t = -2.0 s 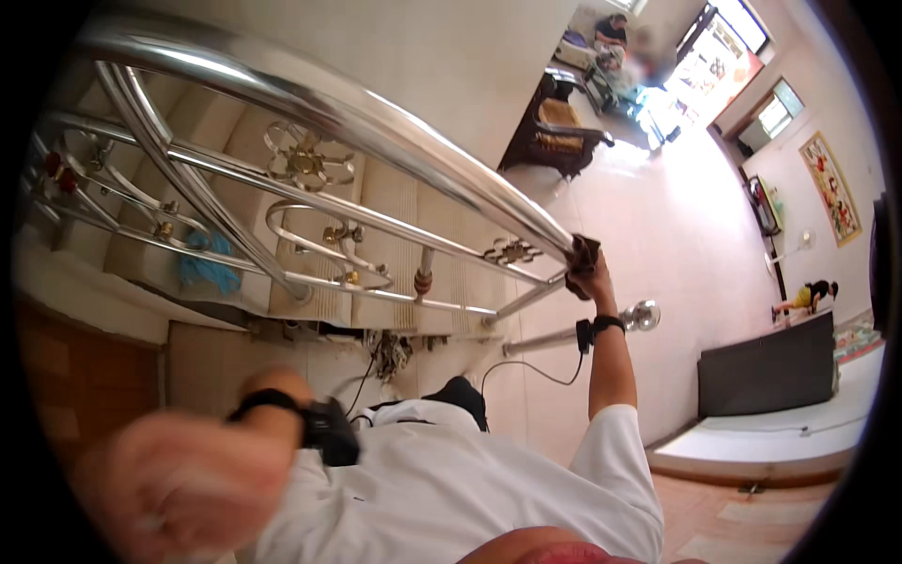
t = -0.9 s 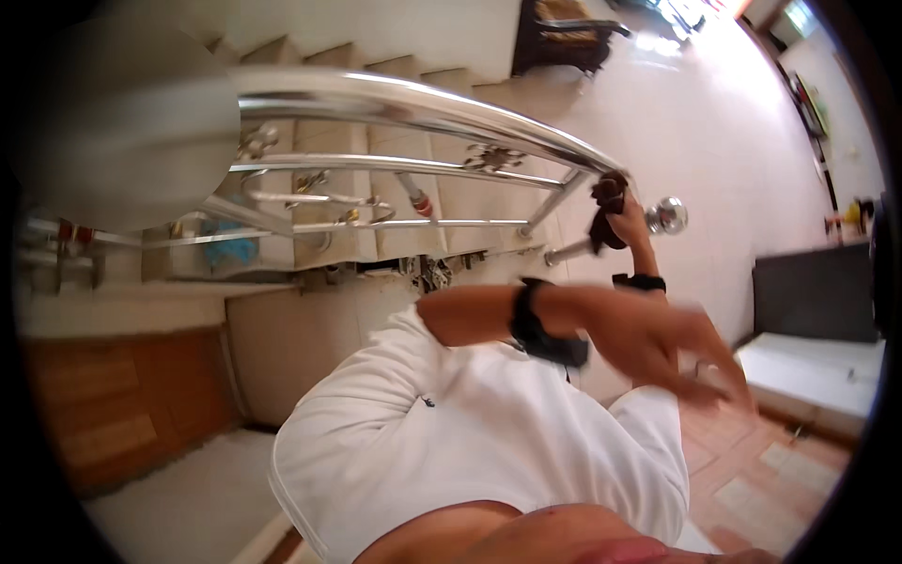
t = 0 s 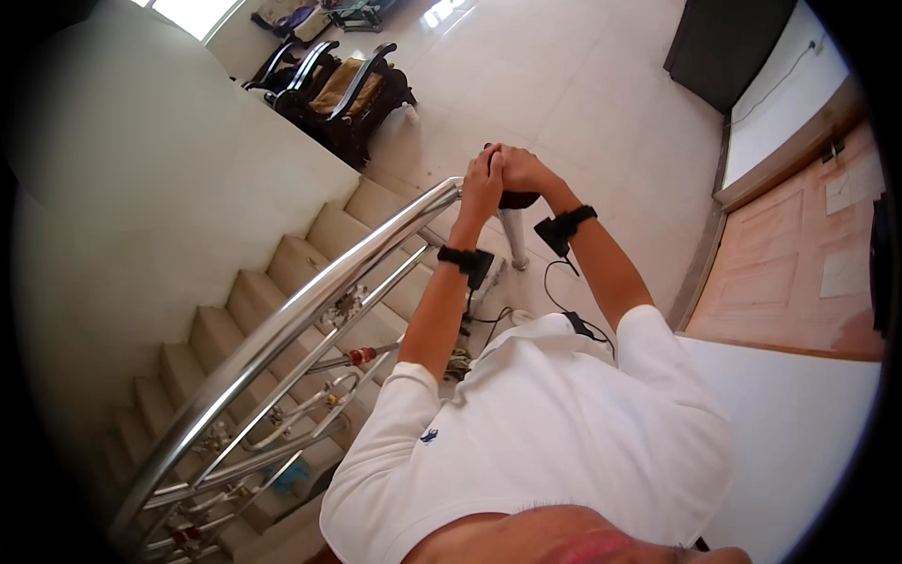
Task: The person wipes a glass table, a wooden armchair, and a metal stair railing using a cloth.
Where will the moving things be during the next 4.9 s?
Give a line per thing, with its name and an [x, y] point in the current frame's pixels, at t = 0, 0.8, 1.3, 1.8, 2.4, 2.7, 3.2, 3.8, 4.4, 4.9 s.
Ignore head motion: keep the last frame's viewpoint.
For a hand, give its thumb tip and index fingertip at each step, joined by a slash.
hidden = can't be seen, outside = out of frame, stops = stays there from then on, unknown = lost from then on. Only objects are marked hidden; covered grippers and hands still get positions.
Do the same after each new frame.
dark brown cloth: [516, 197] [499, 187] [488, 190] [481, 202] [494, 202] [491, 187] [491, 200] [486, 209] [476, 188] [510, 209]
left hand: [496, 156]/[492, 145] [490, 191]/[484, 173] [460, 178]/[474, 177] [477, 237]/[467, 231] [469, 216]/[463, 195] [479, 190]/[476, 163] [613, 258]/[657, 237] [662, 292]/[701, 271] [464, 269]/[483, 238] [498, 189]/[471, 182]
right hand: [485, 171]/[486, 154] [496, 213]/[511, 168] [481, 197]/[478, 170] [481, 216]/[464, 211] [488, 198]/[475, 193] [491, 221]/[481, 204] [475, 173]/[467, 179] [491, 209]/[472, 189] [500, 209]/[484, 191] [491, 210]/[482, 203]

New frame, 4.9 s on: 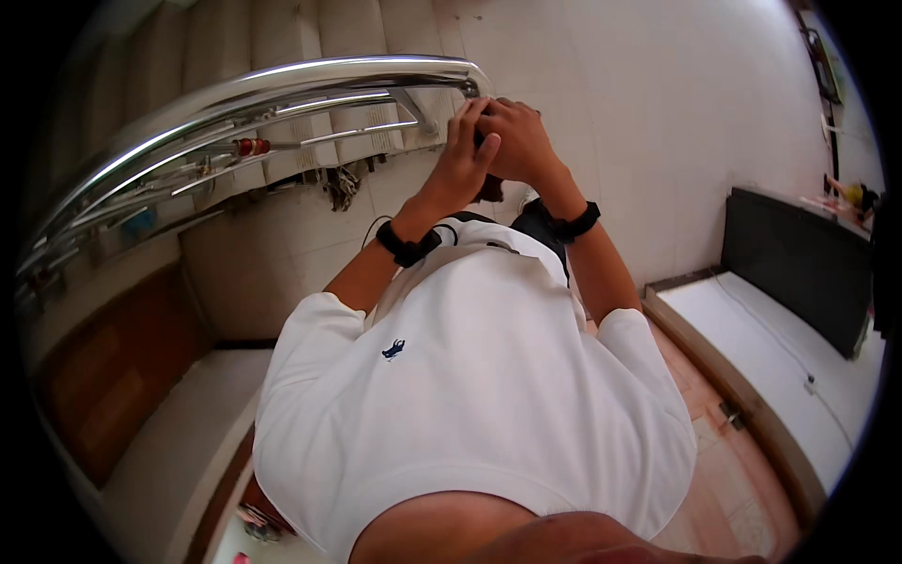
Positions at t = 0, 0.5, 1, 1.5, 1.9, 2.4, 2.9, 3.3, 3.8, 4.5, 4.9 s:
dark brown cloth: [488, 162] [477, 160] [451, 131] [453, 157] [499, 49] outside outside outside outside outside outside
left hand: [496, 140]/[484, 101] [444, 129]/[422, 116] [482, 159]/[432, 151] [473, 140]/[435, 155] [508, 31]/[479, 17] outside outside outside outside outside outside
right hand: [473, 140]/[473, 125] [440, 140]/[424, 126] [467, 166]/[435, 143] [470, 170]/[436, 158] [505, 59]/[484, 54] outside outside outside outside outside outside

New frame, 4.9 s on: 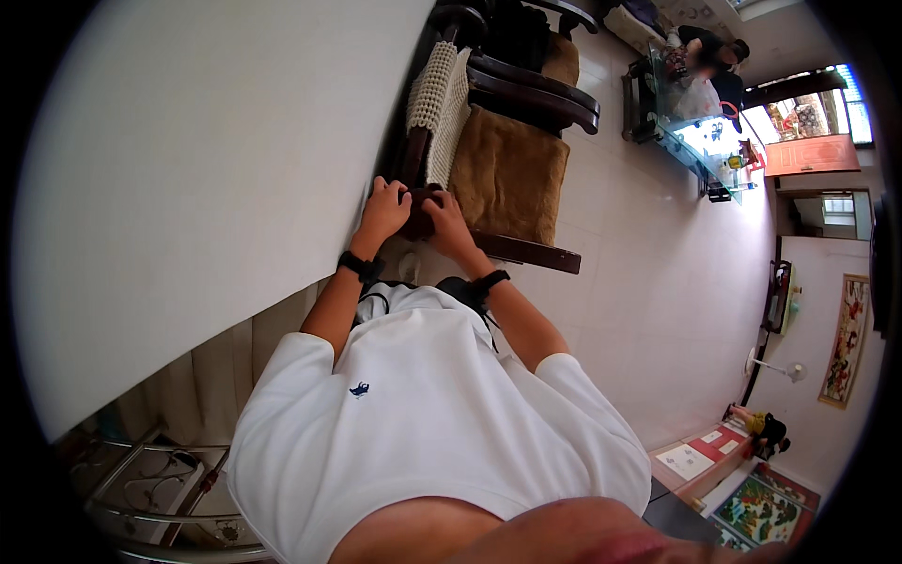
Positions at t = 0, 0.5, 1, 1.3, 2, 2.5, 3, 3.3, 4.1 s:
dark brown cloth: [419, 211] [432, 217] [429, 221] [483, 267] [424, 222] [421, 225] [432, 228] [434, 262] [451, 253]
left hand: [407, 196]/[400, 189] [413, 197]/[409, 188] [415, 204]/[417, 195] [427, 190]/[416, 188] [399, 166]/[395, 182] [401, 177]/[400, 190] [401, 179]/[400, 190] [400, 180]/[398, 193] [393, 184]/[391, 196]
right hand: [427, 233]/[425, 206] [434, 234]/[440, 211] [438, 241]/[432, 221] [492, 273]/[490, 256] [431, 238]/[435, 215] [419, 231]/[419, 210] [430, 241]/[435, 223] [428, 263]/[430, 249] [454, 246]/[455, 236]

